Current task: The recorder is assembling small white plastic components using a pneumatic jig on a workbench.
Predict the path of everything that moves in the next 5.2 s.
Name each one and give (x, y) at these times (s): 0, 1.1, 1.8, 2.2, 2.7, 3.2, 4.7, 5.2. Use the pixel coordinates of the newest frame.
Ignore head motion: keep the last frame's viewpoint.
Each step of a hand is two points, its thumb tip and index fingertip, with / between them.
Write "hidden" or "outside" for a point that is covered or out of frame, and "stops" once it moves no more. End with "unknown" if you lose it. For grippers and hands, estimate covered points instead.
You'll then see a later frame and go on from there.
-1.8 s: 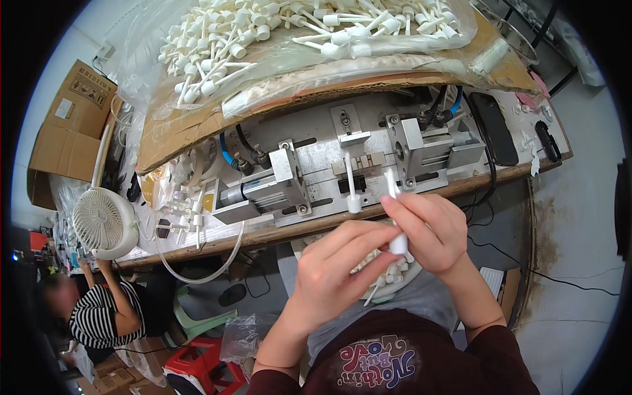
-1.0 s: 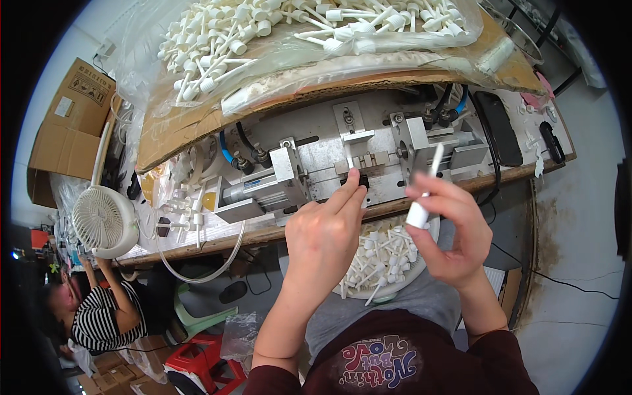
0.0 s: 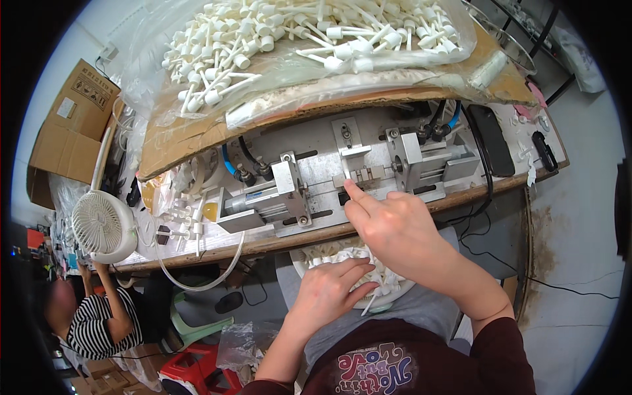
bunch of white plastic wands: hidden (338, 38) (326, 34) outside (385, 185) (436, 194) (428, 209) (430, 206)
white plastic applicator wand: hidden hidden hidden hidden (332, 199) (348, 211) (354, 258) (362, 254)
left hand: (373, 286)/(370, 269) (384, 304)/(383, 294) (394, 316)/(399, 273) (353, 265)/(348, 222) (318, 215)/(316, 171) (369, 249)/(360, 221) (370, 285)/(361, 273) (377, 278)/(368, 267)
right hand: (363, 223)/(359, 208) (369, 58)/(351, 39) (334, 45)/(347, 36) (342, 3)/(344, 14) (370, 211)/(366, 203) (423, 199)/(419, 191) (421, 195)/(412, 204) (423, 195)/(413, 201)

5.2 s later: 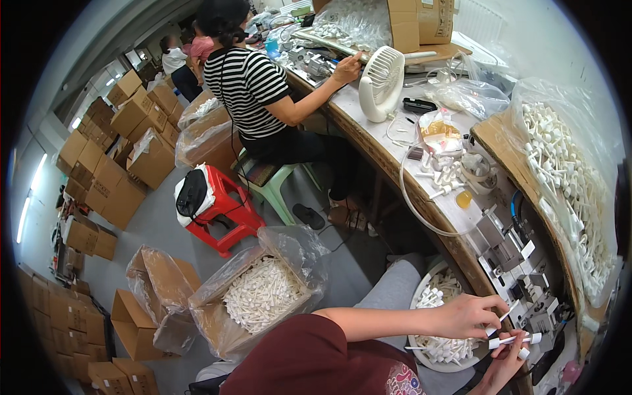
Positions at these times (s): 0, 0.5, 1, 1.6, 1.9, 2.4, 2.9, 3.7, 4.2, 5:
bunch of white plastic wands: (517, 342) (509, 346) (505, 349) (515, 344) (524, 333) (519, 348) hidden hidden hidden hidden
white plastic applicator wand: (502, 318) (511, 305) (525, 286) (528, 284) (517, 295) hidden hidden hidden hidden hidden
white plastic applicator wand: hidden hidden hidden hidden (508, 330) (522, 287) hidden hidden hidden hidden
white plastic applicator wand: hidden hidden hidden hidden hidden hidden (505, 344) (535, 340) (524, 307) (530, 291)
left hand: (481, 337)/(492, 326) (489, 323)/(505, 312) (500, 306)/(513, 299) (501, 312)/(516, 300) (488, 339)/(508, 334) (501, 307)/(513, 301) (502, 318)/(516, 305) (503, 306)/(514, 299) (571, 256)/(576, 243) (579, 228)/(579, 213)
right hand: (524, 333)/(515, 331) (514, 337)/(510, 330) (502, 338)/(499, 338) (512, 331)/(512, 336) (521, 322)/(514, 324) (515, 330)/(521, 321) (508, 334)/(525, 320) (516, 333)/(546, 323) (506, 322)/(521, 316) (525, 297)/(535, 293)

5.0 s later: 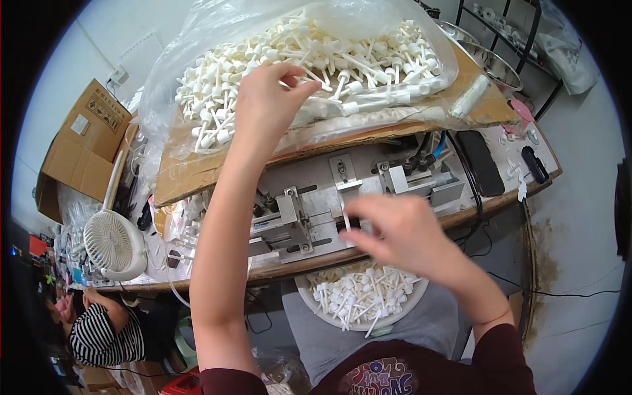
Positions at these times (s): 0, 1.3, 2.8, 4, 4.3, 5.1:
white plastic applicator wand: (308, 81) (355, 194) (346, 205) hidden hidden hidden
bunch of white plastic wands: hidden (370, 84) (390, 123) (428, 241) (415, 265) (416, 246)
white plastic applicator wand: hidden hidden hidden (354, 290) (333, 254) (351, 200)
left hand: (314, 89)/(300, 80) (367, 242)/(360, 227) (355, 249)/(353, 232) (364, 320)/(356, 302) (348, 283)/(340, 262) (360, 242)/(356, 235)
right hand: (350, 230)/(354, 210) (388, 89)/(373, 75) (402, 115)/(391, 112) (431, 240)/(425, 225) (419, 264)/(412, 254) (416, 244)/(415, 238)

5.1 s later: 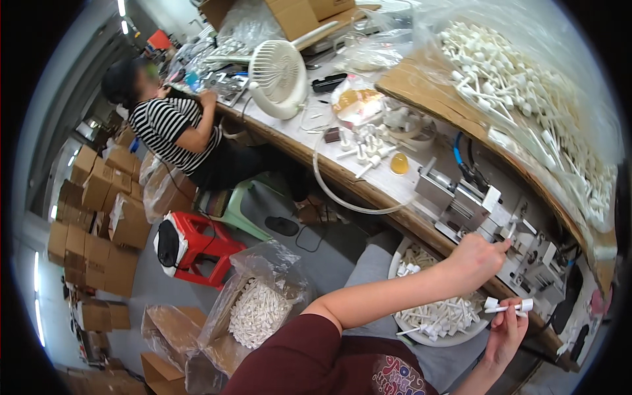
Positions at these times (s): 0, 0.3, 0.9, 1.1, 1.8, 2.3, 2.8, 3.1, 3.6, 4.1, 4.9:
white plastic applicator wand: hidden hidden hidden hidden (509, 238) (507, 233) (494, 258) hidden hidden hidden hidden
white plastic applicator wand: hidden hidden hidden hidden (527, 305) (514, 290) (511, 259) (511, 232) (513, 248) hidden hidden
white plastic applicator wand: hidden hidden hidden hidden hidden hidden hidden hidden (542, 180) (505, 237) hidden
bunch of white plastic wands: hidden hidden hidden hidden hidden hidden hidden hidden hidden (537, 119) (528, 260)
left hand: (488, 267)/(490, 260) (491, 266)/(491, 260) (464, 320)/(485, 300) (479, 326)/(500, 304) (484, 273)/(499, 259) (486, 267)/(497, 256) (555, 185)/(555, 169) (548, 161)/(543, 148) (531, 204)/(547, 187) (481, 272)/(495, 261) (500, 274)/(519, 246)
right hand: (511, 306)/(512, 301) (510, 307)/(509, 302) (521, 305)/(519, 301) (520, 302)/(516, 296) (537, 321)/(531, 290) (490, 309)/(510, 295) (494, 282)/(506, 272) (488, 270)/(496, 260) (536, 214)/(543, 205) (546, 130)/(545, 119) (523, 263)/(533, 243)

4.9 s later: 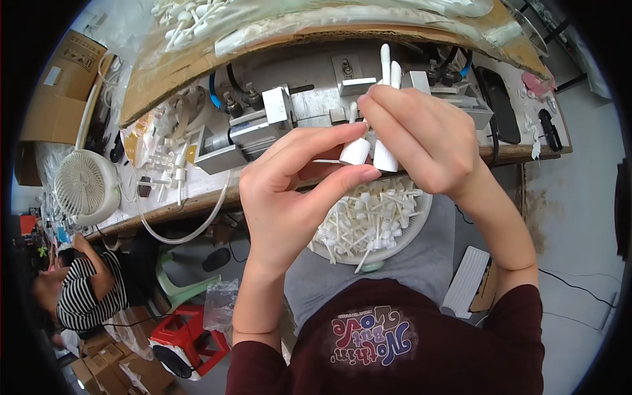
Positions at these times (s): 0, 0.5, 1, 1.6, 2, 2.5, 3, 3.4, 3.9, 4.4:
bunch of white plastic wands: (383, 123) (429, 144) (396, 173) hidden hidden hidden hidden hidden hidden hidden
white plastic applicator wand: (358, 144) (347, 118) (344, 113) hidden hidden hidden hidden hidden hidden hidden
white plastic applicator wand: hidden hidden (381, 137) (345, 108) (349, 131) hidden hidden hidden hidden hidden
white plastic applicator wand: hidden hidden hidden (419, 137) (387, 136) (341, 103) (355, 126) hidden hidden hidden
white plastic applicator wand: hidden hidden hidden hidden hidden outside (324, 66) (342, 117) (346, 112) hidden
bunch of white plastic wands: hidden hidden hidden hidden hidden hidden outside outside outside (418, 47)
left hand: (361, 172)/(350, 122) (356, 165)/(356, 143) (380, 172)/(366, 133) (353, 163)/(355, 140) (326, 67)/(323, 49) outside (323, 114)/(327, 79) (350, 169)/(350, 147) (354, 164)/(356, 144) (386, 168)/(374, 106)
right hand: (383, 130)/(368, 101) (410, 134)/(407, 106) (394, 171)/(381, 139) (407, 170)/(414, 137) (395, 172)/(397, 149) (365, 160)/(364, 151) outside outside outside (395, 33)/(413, 36)

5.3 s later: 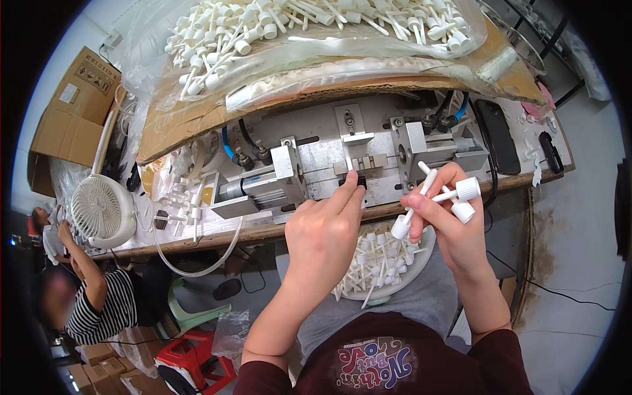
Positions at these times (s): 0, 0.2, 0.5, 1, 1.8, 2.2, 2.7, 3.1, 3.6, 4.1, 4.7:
bunch of white plastic wands: (439, 197) (441, 197) (437, 198) (439, 220) hidden hidden hidden hidden hidden hidden hidden
white plastic applicator wand: (350, 165) (350, 165) (357, 186) hidden hidden hidden hidden hidden hidden hidden hidden
white plastic applicator wand: hidden hidden (401, 210) (350, 165) hidden hidden hidden hidden hidden hidden hidden
white plastic applicator wand: hidden hidden hidden hidden (347, 181) (351, 165) (351, 215) hidden hidden hidden hidden
white plastic applicator wand: hidden hidden hidden hidden (430, 206) (436, 197) (369, 190) (350, 173) (349, 159) (345, 185) hidden
white plastic applicator wand: hidden hidden hidden hidden hidden hidden hidden hidden hidden (246, 105) (342, 235)
left hand: (356, 211)/(359, 191) (358, 213)/(361, 191) (384, 253)/(394, 229) (359, 211)/(360, 192) (354, 217)/(353, 199) (357, 212)/(355, 190) (255, 40)/(247, 25) (273, 37)/(254, 27) (309, 46)/(294, 32) (263, 143)/(259, 104) (343, 271)/(346, 250)
right hand: (413, 198)/(431, 194) (414, 197)/(430, 192) (400, 203)/(412, 199) (409, 215)/(409, 188) (386, 239)/(423, 158) (400, 236)/(424, 191) (365, 230)/(368, 206) (357, 225)/(353, 201) (358, 211)/(356, 192) (325, 112)/(334, 96) (289, 25)/(300, 8)

